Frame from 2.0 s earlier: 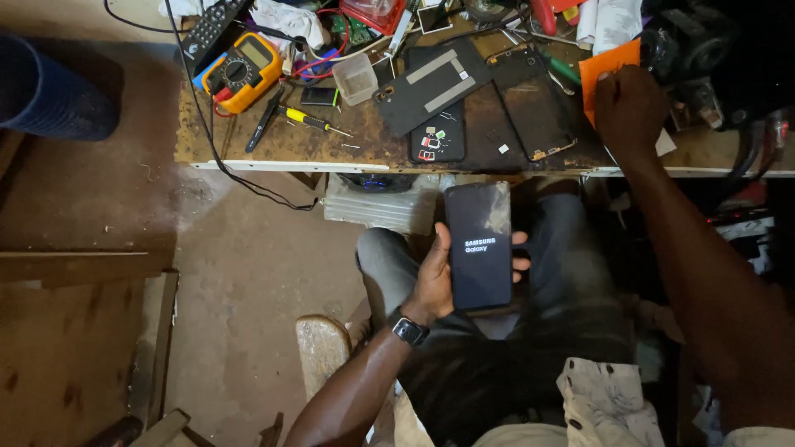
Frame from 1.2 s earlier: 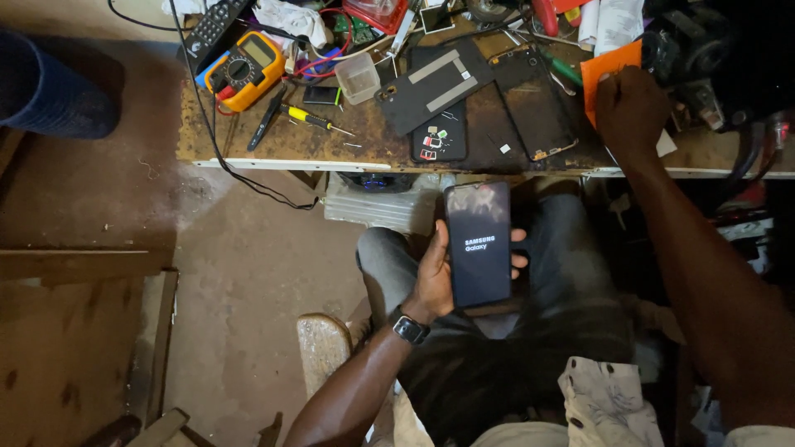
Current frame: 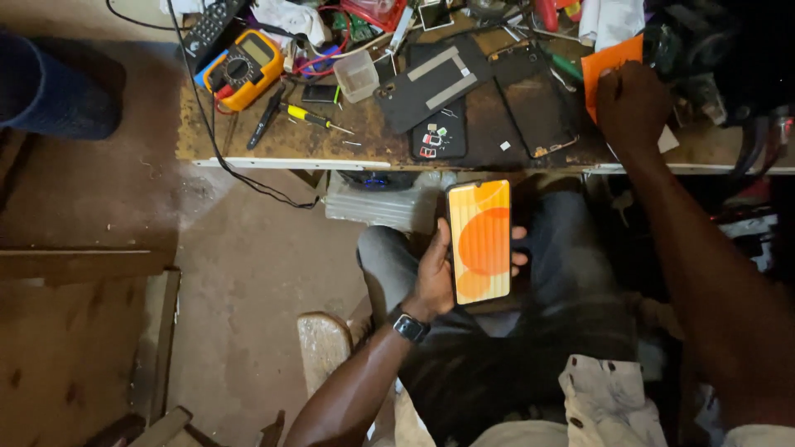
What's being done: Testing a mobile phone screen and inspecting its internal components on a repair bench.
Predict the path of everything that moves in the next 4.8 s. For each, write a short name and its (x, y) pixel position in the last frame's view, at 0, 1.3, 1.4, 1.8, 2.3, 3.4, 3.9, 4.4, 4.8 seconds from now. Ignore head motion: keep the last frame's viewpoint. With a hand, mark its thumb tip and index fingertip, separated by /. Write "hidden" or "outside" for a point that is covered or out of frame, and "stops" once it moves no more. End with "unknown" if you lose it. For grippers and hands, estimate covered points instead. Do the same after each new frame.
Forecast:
Samsung smartphone with open back: (479, 242) (474, 235) stops
left hand: (439, 222)/(508, 217) (430, 218)/(503, 212) stops
right hand: (613, 72)/(620, 97) (607, 120)/(609, 109) (605, 118)/(607, 115) (606, 124)/(613, 118) (625, 103)/(637, 119) (618, 97)/(627, 116) (621, 101)/(631, 113) (618, 103)/(630, 115) (606, 118)/(621, 126)

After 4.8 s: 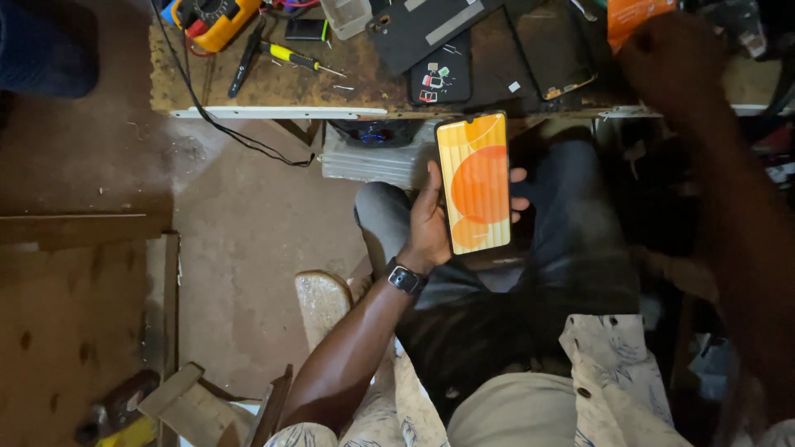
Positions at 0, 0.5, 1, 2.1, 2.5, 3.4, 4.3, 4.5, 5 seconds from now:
Samsung smartphone with open back: (475, 183) (474, 184) (475, 184) (472, 216) (475, 215) (477, 189) (488, 195) stops
left hand: (428, 166)/(505, 158) (434, 164)/(484, 157) (433, 161)/(489, 160) (428, 179)/(516, 208) (430, 175)/(515, 207) (434, 177)/(479, 161) (444, 178)/(499, 172) (451, 178)/(503, 170) (448, 176)/(496, 169)
right hand: (627, 51)/(643, 61) (460, 267)/(478, 249) (479, 248)/(483, 220) (506, 222)/(505, 217) (509, 221)/(510, 219) (490, 272)/(493, 245) (514, 261)/(507, 205) (514, 271)/(499, 218) (505, 264)/(508, 200)

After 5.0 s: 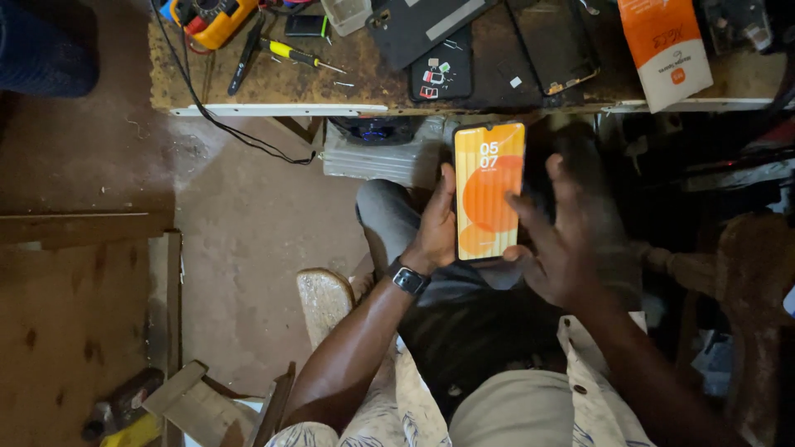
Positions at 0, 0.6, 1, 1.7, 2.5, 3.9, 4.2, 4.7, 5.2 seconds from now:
Samsung smartphone with open back: (488, 191) (491, 194) (490, 192) (490, 192) (488, 188) (474, 209) (476, 211) (482, 213) (485, 196)
left hand: (448, 173)/(496, 166) (459, 173)/(499, 165) (454, 174)/(505, 171) (444, 169)/(519, 182) (443, 168)/(520, 179) (428, 178)/(510, 209) (429, 181)/(511, 213) (435, 172)/(519, 200) (444, 186)/(495, 169)
right hand: (505, 261)/(509, 198) (499, 243)/(505, 193) (510, 227)/(526, 172) (635, 63)/(642, 53) (665, 30)/(667, 52) (509, 213)/(512, 204) (513, 214)/(514, 214) (521, 214)/(519, 214) (520, 200)/(510, 183)

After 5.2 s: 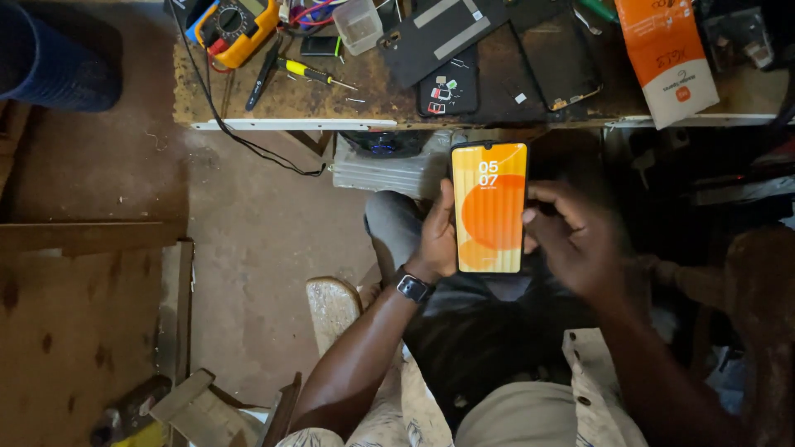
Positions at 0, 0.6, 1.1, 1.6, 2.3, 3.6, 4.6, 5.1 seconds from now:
left hand: (450, 197)/(499, 181) (453, 188)/(491, 175) (461, 190)/(501, 180) (465, 176)/(508, 190) (460, 195)/(492, 180) (474, 173)/(483, 181) (469, 175)/(481, 173) (486, 186)/(490, 179)
right hand: (523, 211)/(513, 194) (492, 258)/(529, 165) (505, 233)/(527, 181) (493, 239)/(503, 230) (501, 225)/(504, 214) (495, 257)/(497, 257) (490, 256)/(490, 253) (523, 224)/(529, 206)

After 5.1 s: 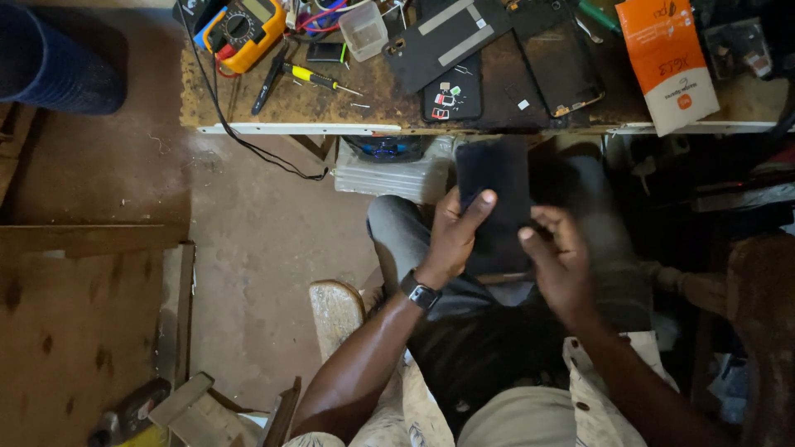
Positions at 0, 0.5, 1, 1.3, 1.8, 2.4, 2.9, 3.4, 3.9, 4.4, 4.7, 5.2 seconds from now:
Samsung smartphone with open back: (494, 206) (495, 233) (492, 233) (494, 231) (498, 232) (499, 213) (498, 212) (508, 211) (511, 226) (511, 217) stops
left hand: (489, 192)/(493, 185) (498, 230)/(508, 212) (496, 236)/(500, 218) (498, 235)/(502, 215) (498, 223)/(508, 207) (465, 189)/(501, 179) (463, 190)/(503, 190) (488, 188)/(502, 172) (525, 249)/(516, 179) (526, 246)/(506, 166) (528, 245)/(508, 174) (536, 239)/(511, 163)
right hand: (525, 230)/(531, 212) (520, 238)/(518, 238) (530, 235)/(521, 245) (525, 235)/(517, 243) (536, 232)/(525, 236) (503, 249)/(515, 213) (498, 269)/(504, 241) (525, 229)/(532, 208) (531, 225)/(528, 225) (528, 229)/(525, 231) (534, 228)/(526, 228) (541, 224)/(534, 224)

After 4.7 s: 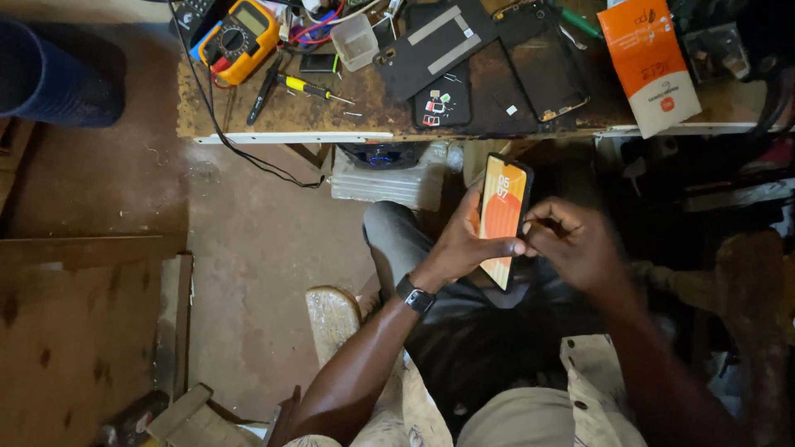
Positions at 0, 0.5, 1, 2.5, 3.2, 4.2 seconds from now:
Samsung smartphone with open back: (504, 222) (504, 219) (502, 220) (494, 210) (488, 229) (496, 232)
left hand: (521, 247)/(500, 178) (528, 241)/(502, 168) (529, 233)/(495, 171) (453, 202)/(480, 176) (452, 203)/(515, 215) (474, 204)/(528, 210)
right hand: (526, 231)/(519, 231) (533, 226)/(527, 227) (530, 222)/(521, 222) (495, 246)/(510, 209) (516, 223)/(523, 210) (516, 224)/(529, 212)

